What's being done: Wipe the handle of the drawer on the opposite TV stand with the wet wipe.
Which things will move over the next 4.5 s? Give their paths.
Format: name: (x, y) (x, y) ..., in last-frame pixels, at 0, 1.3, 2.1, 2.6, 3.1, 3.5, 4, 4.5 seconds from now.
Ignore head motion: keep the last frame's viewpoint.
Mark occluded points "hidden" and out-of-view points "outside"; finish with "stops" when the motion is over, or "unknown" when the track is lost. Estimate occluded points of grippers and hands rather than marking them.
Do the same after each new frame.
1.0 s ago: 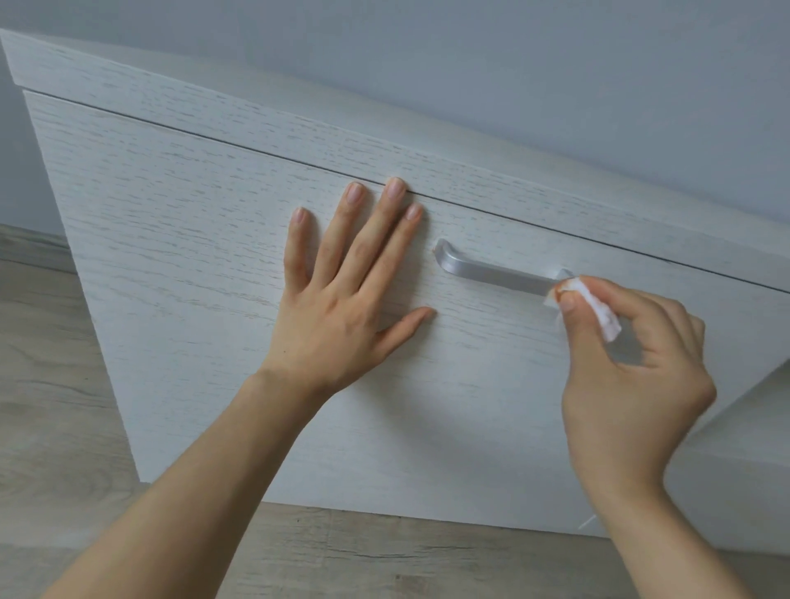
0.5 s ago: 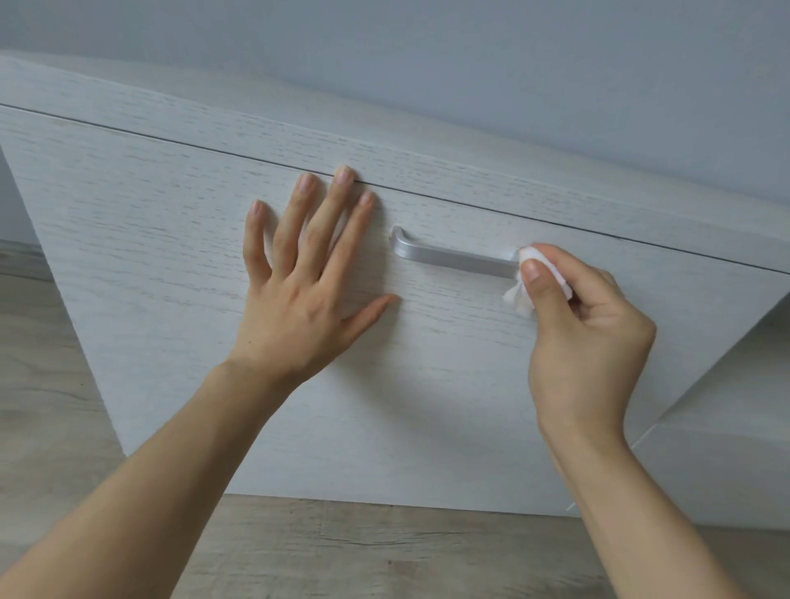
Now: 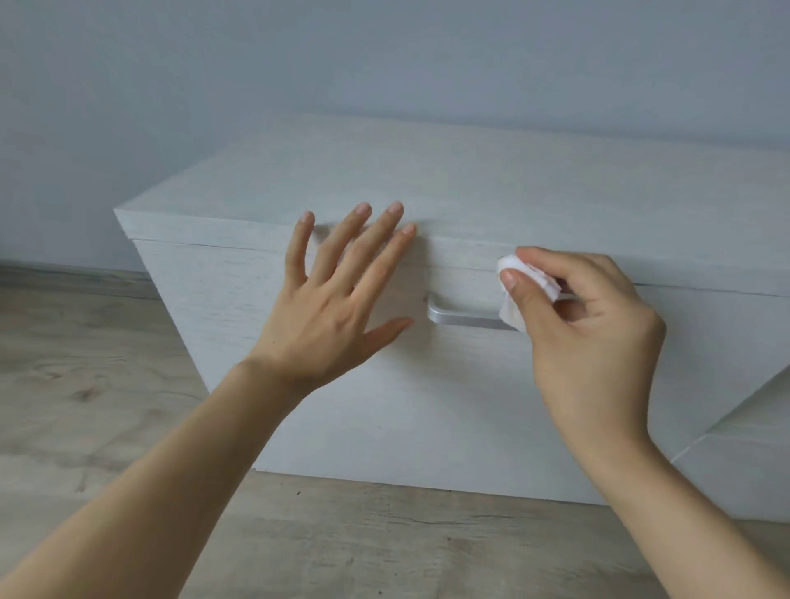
crumpled white wet wipe: (522, 287) hidden hidden hidden hidden hidden outside outside

